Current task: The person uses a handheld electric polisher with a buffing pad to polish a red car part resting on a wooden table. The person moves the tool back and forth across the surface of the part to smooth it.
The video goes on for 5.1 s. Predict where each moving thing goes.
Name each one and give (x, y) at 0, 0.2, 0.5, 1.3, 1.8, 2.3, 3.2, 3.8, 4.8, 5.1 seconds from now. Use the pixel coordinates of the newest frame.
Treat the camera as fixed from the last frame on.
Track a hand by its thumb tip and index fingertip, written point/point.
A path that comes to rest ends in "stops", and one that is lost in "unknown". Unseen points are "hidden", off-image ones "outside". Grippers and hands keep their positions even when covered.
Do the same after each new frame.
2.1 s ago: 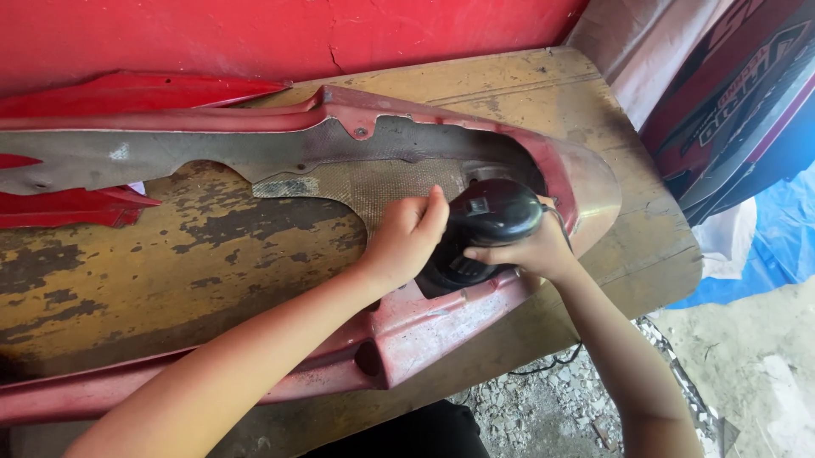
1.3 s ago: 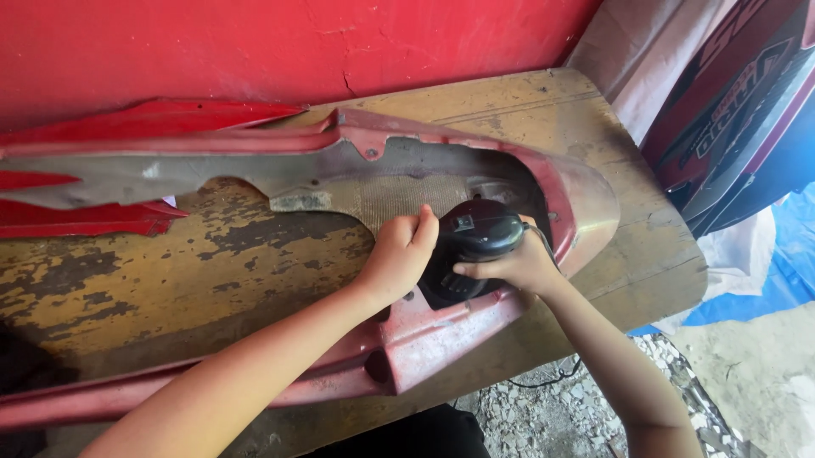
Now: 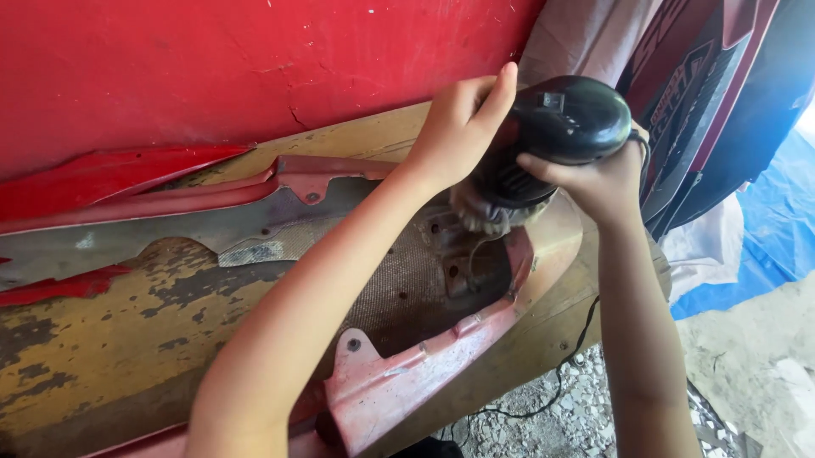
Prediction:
black electric polisher with buffing pad: (535, 146) (533, 151) (525, 144) (563, 162) (601, 198) (632, 245) (487, 207) (468, 217) (446, 226) (442, 247)
left hand: (513, 69)/(495, 116) (517, 76)/(506, 117) (517, 86)/(505, 98) (580, 110)/(562, 116) (635, 157)/(606, 159) (663, 237)/(637, 222) (462, 163)/(457, 174) (442, 166)/(443, 187) (409, 180)/(415, 196) (406, 212)/(397, 240)
right hand: (526, 163)/(551, 115) (530, 156)/(547, 119) (519, 143)/(539, 103) (567, 162)/(591, 116) (601, 196)/(635, 151) (616, 260)/(652, 206) (480, 218)/(493, 166) (464, 224)/(475, 187) (439, 232)/(452, 186) (431, 266)/(439, 213)

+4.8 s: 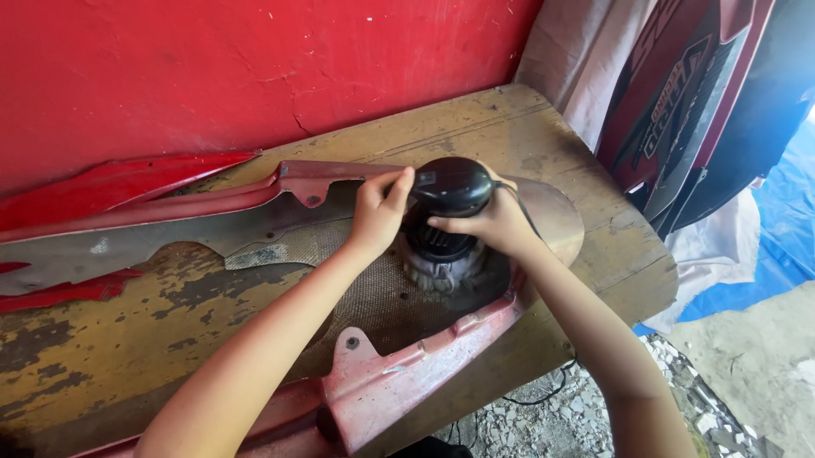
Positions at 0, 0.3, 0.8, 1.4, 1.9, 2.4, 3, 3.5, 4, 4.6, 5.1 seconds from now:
black electric polisher with buffing pad: (446, 216) (442, 236) (437, 240) (568, 372) (624, 387) (638, 388) (627, 321) (616, 232) (594, 193) (588, 168) (619, 176)
left hand: (409, 171)/(416, 187) (406, 203)/(398, 231) (404, 199)/(407, 199) (584, 385)/(561, 354) (667, 419)/(619, 378) (666, 428)/(663, 372) (617, 370)/(624, 299) (575, 389)/(577, 333) (584, 279)/(545, 220) (579, 112)/(564, 116) (620, 120)/(607, 136)
right hand: (438, 222)/(452, 177) (430, 254)/(438, 203) (429, 256)/(437, 205) (539, 370)/(578, 316) (580, 372)/(617, 334) (608, 387)/(635, 350) (617, 336)/(654, 297) (628, 232)/(660, 196) (603, 187)/(621, 158) (593, 158)/(607, 128) (617, 174)/(633, 141)

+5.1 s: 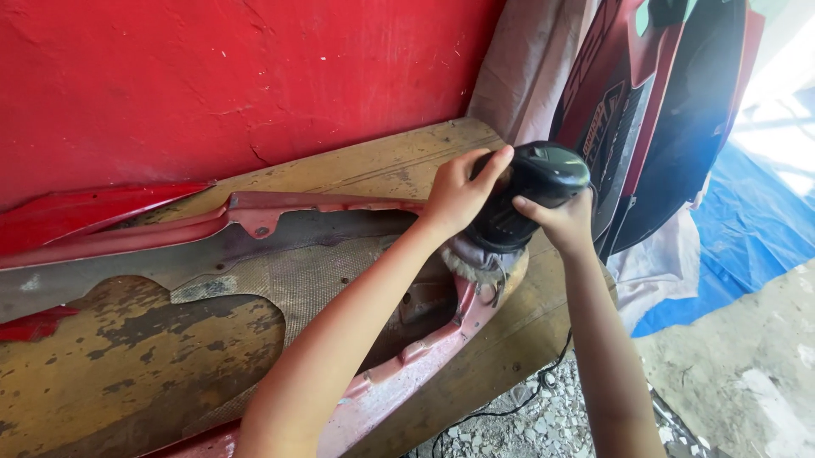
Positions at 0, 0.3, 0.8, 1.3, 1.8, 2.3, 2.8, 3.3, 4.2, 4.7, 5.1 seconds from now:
black electric polisher with buffing pad: (520, 204) (494, 199) (507, 202) (528, 235) (518, 270) (509, 316) (502, 357) (505, 337) (559, 301) (575, 283) (564, 278)
left hand: (508, 152)/(505, 166) (478, 150)/(480, 159) (500, 149)/(498, 162) (531, 191)/(521, 197) (515, 232)/(507, 225) (503, 293)/(493, 278) (506, 359)/(485, 322) (489, 318)/(479, 295) (583, 294)/(545, 278) (610, 278)/(575, 259) (605, 268)/(568, 249)
right hand: (519, 201)/(533, 170) (496, 197)/(508, 171) (511, 196)/(528, 162) (528, 232)/(548, 193) (519, 264)/(535, 227) (509, 314)/(523, 277) (500, 349)/(523, 309) (502, 331)/(520, 291) (551, 294)/(591, 267) (573, 289)/(600, 258) (568, 281)/(595, 253)

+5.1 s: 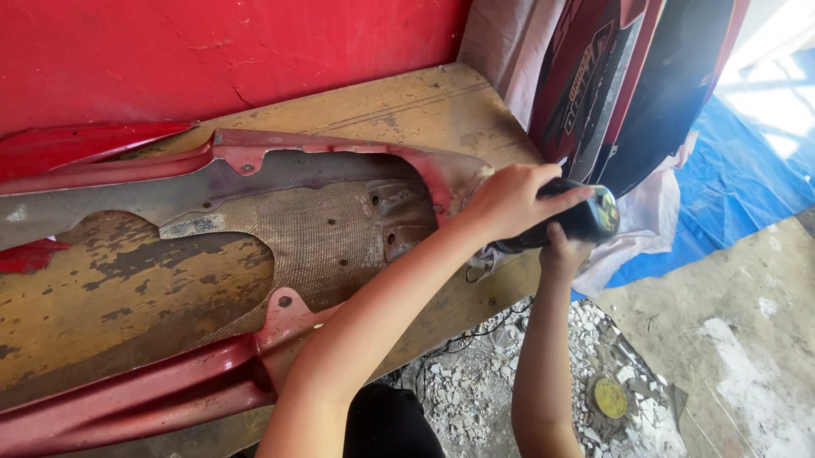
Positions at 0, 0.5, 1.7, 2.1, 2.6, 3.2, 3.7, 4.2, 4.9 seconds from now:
black electric polisher with buffing pad: (550, 218) (544, 191) (524, 148) (498, 127) (439, 103) (391, 93) (377, 93) (374, 95) (360, 95)
left hand: (587, 197)/(555, 184) (567, 161)/(540, 153) (534, 103)/(528, 99) (484, 75)/(483, 83) (403, 47)/(415, 62) (344, 42)/(364, 62) (333, 38)/(351, 62) (337, 33)/(353, 55) (325, 27)/(339, 43)
right hand: (554, 224)/(582, 200) (547, 193)/(589, 165) (537, 144)/(571, 106) (502, 121)/(517, 87) (436, 90)/(451, 65) (379, 81)/(392, 52) (363, 80)/(378, 55) (367, 81)/(382, 61) (356, 79)/(368, 62)

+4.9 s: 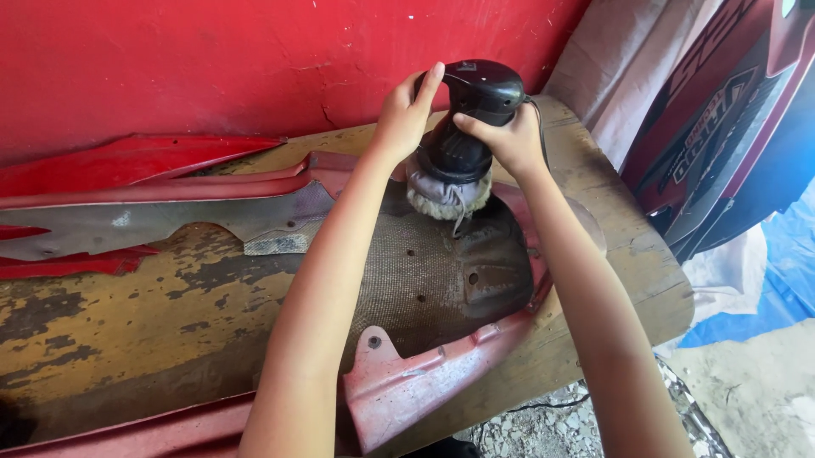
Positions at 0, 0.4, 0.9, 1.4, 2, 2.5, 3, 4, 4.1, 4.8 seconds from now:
black electric polisher with buffing pad: (461, 135) (448, 128) (444, 130) (442, 123) (407, 118) (401, 135) (379, 137) (360, 135) (348, 134) (292, 134)
left hand: (438, 68)/(441, 81) (420, 62)/(423, 74) (420, 64)/(419, 68) (422, 54)/(420, 64) (383, 39)/(388, 46) (360, 88)/(360, 99) (346, 89)/(342, 107) (316, 67)/(313, 98) (301, 65)/(303, 95) (221, 60)/(245, 71)
right hand: (463, 120)/(474, 102) (447, 112)/(463, 95) (443, 115)/(456, 95) (443, 105)/(456, 88) (409, 94)/(417, 78) (406, 94)/(414, 85) (390, 94)/(397, 85) (351, 98)/(363, 82) (341, 101)/(358, 91) (266, 111)/(281, 86)

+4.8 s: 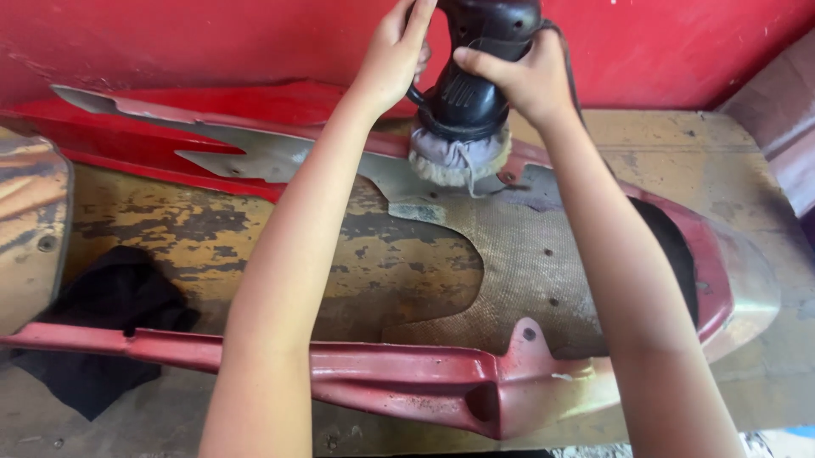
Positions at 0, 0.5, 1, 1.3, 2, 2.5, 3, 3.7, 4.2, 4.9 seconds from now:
black electric polisher with buffing pad: (471, 89) (454, 85) (429, 88) (430, 84) (411, 86) (459, 166) outside outside outside outside
left hand: outside/(440, 15) outside/(424, 22) (383, 0)/(393, 32) outside outside/(365, 11) (411, 52)/(420, 24) outside/(362, 418) outside outside outside
right hand: (464, 58)/(479, 35) (444, 63)/(460, 43) (418, 65)/(436, 49) (417, 58)/(440, 44) (403, 42)/(425, 36) (466, 133)/(484, 104) outside/(466, 438) outside outside outside

